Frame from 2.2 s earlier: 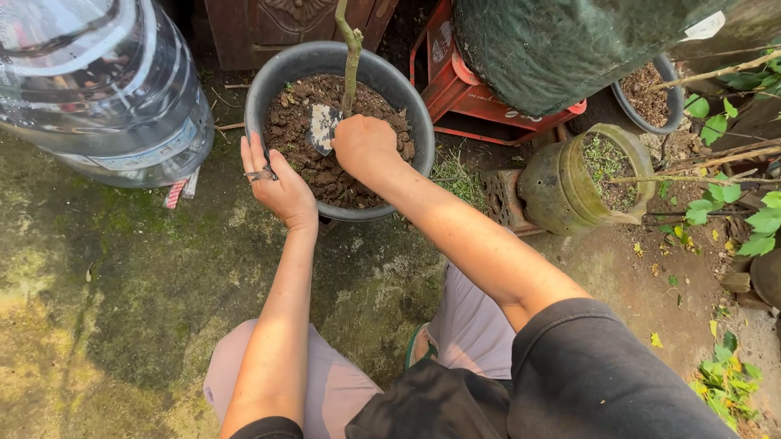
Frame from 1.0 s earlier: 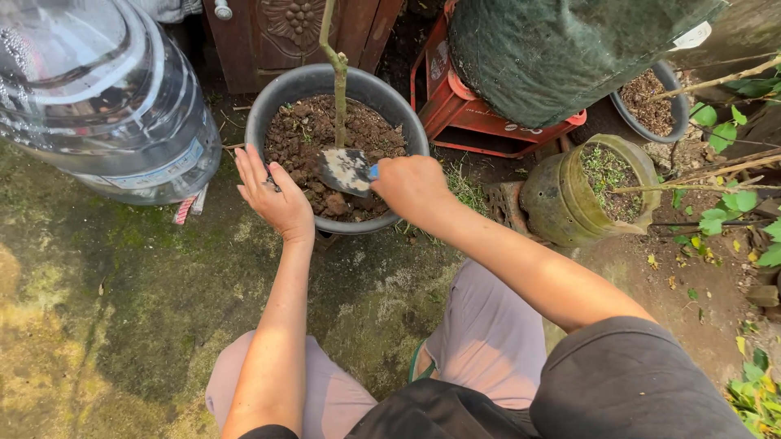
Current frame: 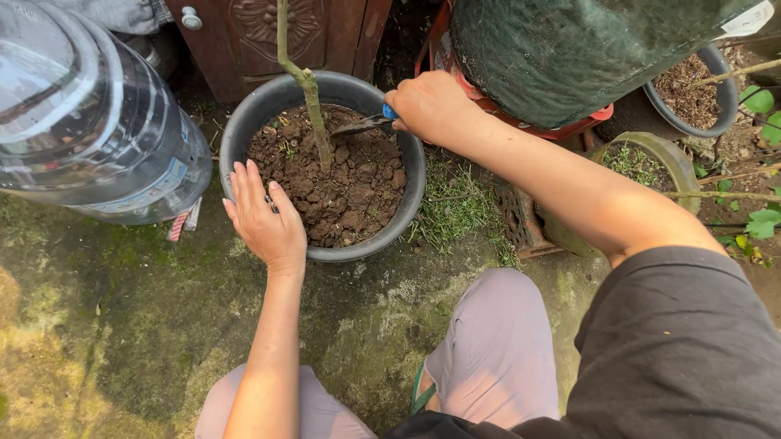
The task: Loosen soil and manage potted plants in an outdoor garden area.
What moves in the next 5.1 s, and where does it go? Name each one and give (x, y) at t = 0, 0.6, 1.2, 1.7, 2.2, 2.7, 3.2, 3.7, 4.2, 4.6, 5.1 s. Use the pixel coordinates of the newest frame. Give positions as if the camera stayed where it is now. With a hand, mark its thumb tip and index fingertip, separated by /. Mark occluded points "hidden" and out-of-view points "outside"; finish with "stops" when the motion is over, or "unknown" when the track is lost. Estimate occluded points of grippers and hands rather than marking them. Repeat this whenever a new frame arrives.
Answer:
blue-handled garden trowel: (369, 123) (390, 130) (394, 129) (372, 131) (384, 198) (404, 172) (398, 126) (408, 148) (420, 177) (419, 178) (444, 139)
small pruning snips: (270, 202) (274, 206) (273, 205) (270, 208) (270, 208) (287, 210) (230, 221) (221, 191) (304, 217) (360, 234) (238, 246)
left hand: (272, 184)/(249, 161) (275, 186)/(251, 162) (274, 186)/(253, 163) (273, 192)/(250, 169) (272, 190)/(263, 168) (295, 195)/(299, 179) (245, 199)/(243, 180) (243, 175)/(246, 157) (328, 230)/(338, 233) (361, 232)/(361, 232) (243, 224)/(245, 200)
right hand: (397, 129)/(402, 108) (410, 137)/(420, 136) (433, 130)/(441, 126) (411, 143)/(408, 136) (422, 191)/(419, 186) (442, 180)/(421, 159) (418, 155)/(440, 148) (410, 188)/(419, 188) (405, 219)/(410, 224) (405, 218)/(409, 221) (428, 180)/(431, 182)

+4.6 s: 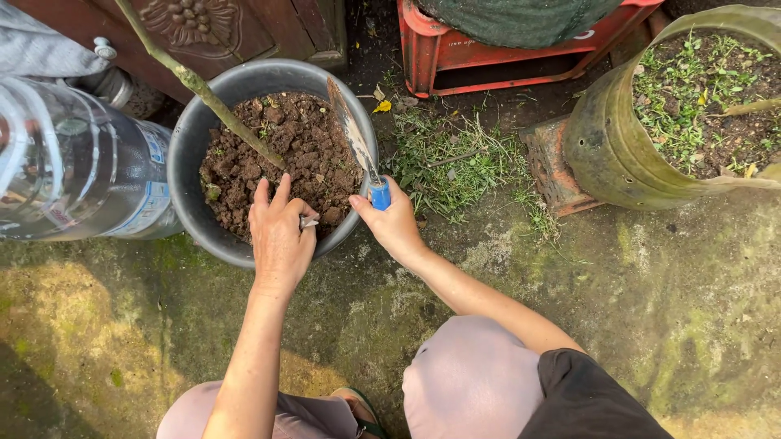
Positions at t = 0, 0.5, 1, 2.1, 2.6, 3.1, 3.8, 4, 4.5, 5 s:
blue-handled garden trowel: (362, 149) (379, 96) (376, 96) (290, 154) (310, 147) (303, 152) (231, 187) (264, 178) (222, 178) (233, 225)
small pruning snips: (305, 222) (180, 254) (175, 219) (202, 220) (202, 220) (197, 219) (198, 219) (197, 216) (205, 220) (206, 222)
left hand: (305, 220)/(307, 219) (182, 234)/(176, 213) (173, 199)/(156, 185) (203, 201)/(179, 195) (201, 200)/(178, 192) (200, 198)/(176, 189) (198, 198)/(175, 191) stops
right hand: (352, 197)/(363, 198) (368, 149)/(381, 149) (366, 147)/(376, 147) (297, 146)/(326, 112) (323, 139)/(330, 120) (315, 141)/(324, 124) (245, 189)/(277, 165) (278, 172)/(304, 156) (242, 179)/(269, 159) (255, 234)/(280, 215)

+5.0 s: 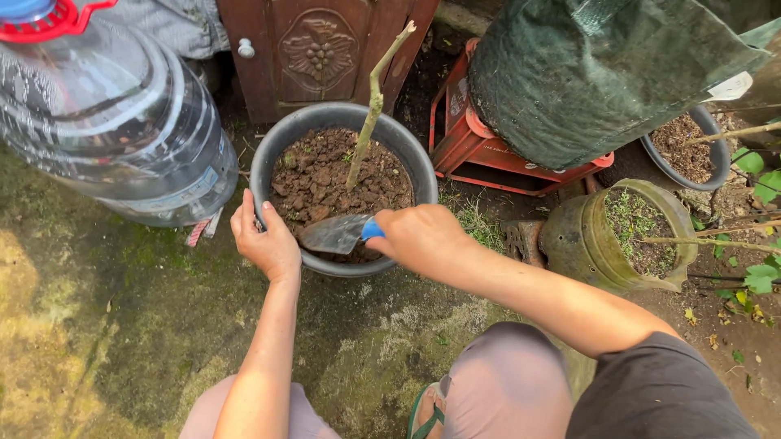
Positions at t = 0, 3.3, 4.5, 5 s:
blue-handled garden trowel: (345, 232) (422, 222) (424, 206) (430, 205)
gray plastic pot with soil and a bare stem: (344, 189) (342, 184) (344, 171) (344, 171)
left hand: (265, 204)/(244, 190) (277, 192)/(266, 181) unknown
right hand: (369, 245)/(395, 234) (462, 245)/(464, 233) (463, 233)/(466, 225) (464, 235)/(468, 222)

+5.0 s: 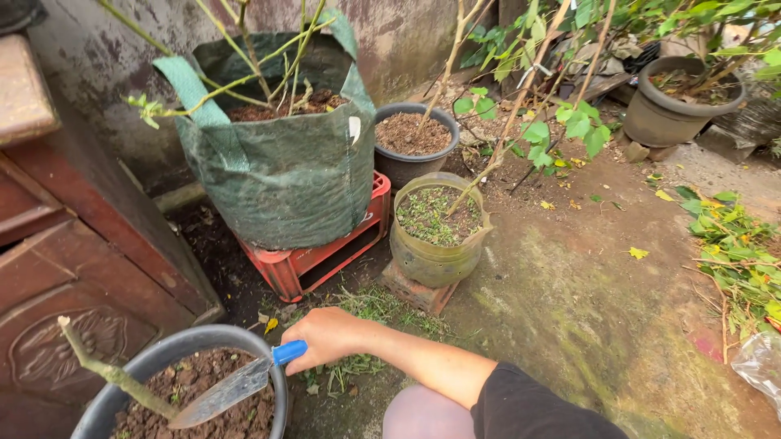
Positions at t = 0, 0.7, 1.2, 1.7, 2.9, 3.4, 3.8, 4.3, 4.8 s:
blue-handled garden trowel: (242, 385) (214, 364) (194, 414) (159, 429) (173, 434) outside (218, 388) (191, 412) (199, 384)
right hand: (294, 376)/(294, 356) (236, 356)/(247, 336) (215, 395)/(238, 365) (178, 414)/(200, 377) (201, 428)/(223, 386) (192, 429)/(217, 386) (228, 380)/(247, 337) (208, 390)/(220, 359) (214, 367)/(227, 334)

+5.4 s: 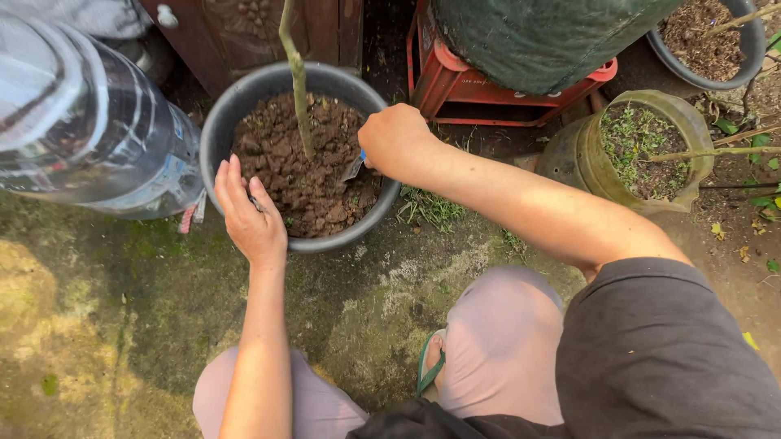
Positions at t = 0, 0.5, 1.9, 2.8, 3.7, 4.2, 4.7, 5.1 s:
blue-handled garden trowel: (355, 166) (325, 192) (314, 228) (327, 208) (292, 195) (311, 221) (310, 210) (297, 214)
small pruning snips: (255, 201) (255, 212) (237, 222) (232, 225) (222, 223) (220, 227) (217, 226) (213, 224)
left hand: (253, 180)/(232, 157) (253, 191)/(229, 170) (234, 196)/(208, 175) (228, 198)/(200, 178) (222, 203)/(186, 189) (216, 204)/(179, 190) (215, 205)/(176, 191) (211, 206)/(171, 194)
right hand: (374, 161)/(395, 144) (349, 192)/(371, 177) (333, 230)/(364, 221) (352, 214)/(367, 193) (324, 209)/(338, 209) (329, 219)/(353, 213) (330, 216)/(356, 214) (316, 221)/(338, 217)

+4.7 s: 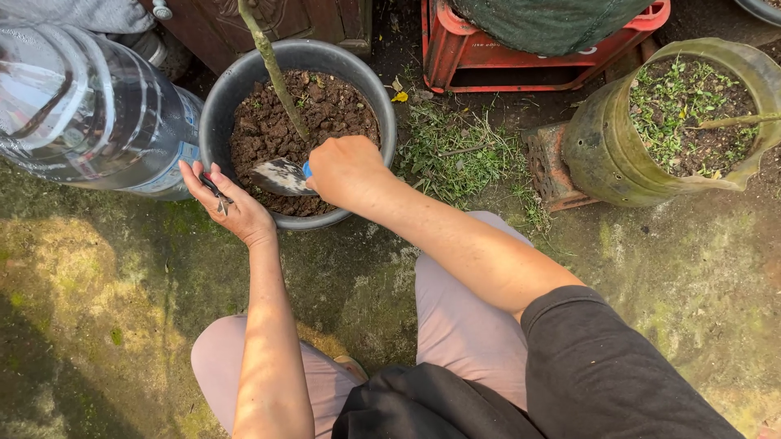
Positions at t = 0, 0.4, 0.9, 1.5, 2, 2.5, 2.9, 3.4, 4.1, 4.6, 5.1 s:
blue-handled garden trowel: (289, 177) (282, 181) (285, 168) (294, 182) (304, 186) (300, 184) (290, 175) (295, 177) (276, 179) (262, 147) (248, 138)
right hand: (309, 183)/(336, 180) (301, 188)/(324, 184) (321, 173)/(330, 174) (326, 191)/(339, 188) (326, 188)/(344, 181) (318, 184)/(341, 176) (323, 180)/(333, 179) (324, 188)/(344, 182) (308, 192)/(315, 188) (294, 165)/(308, 160) (275, 128)/(279, 151)

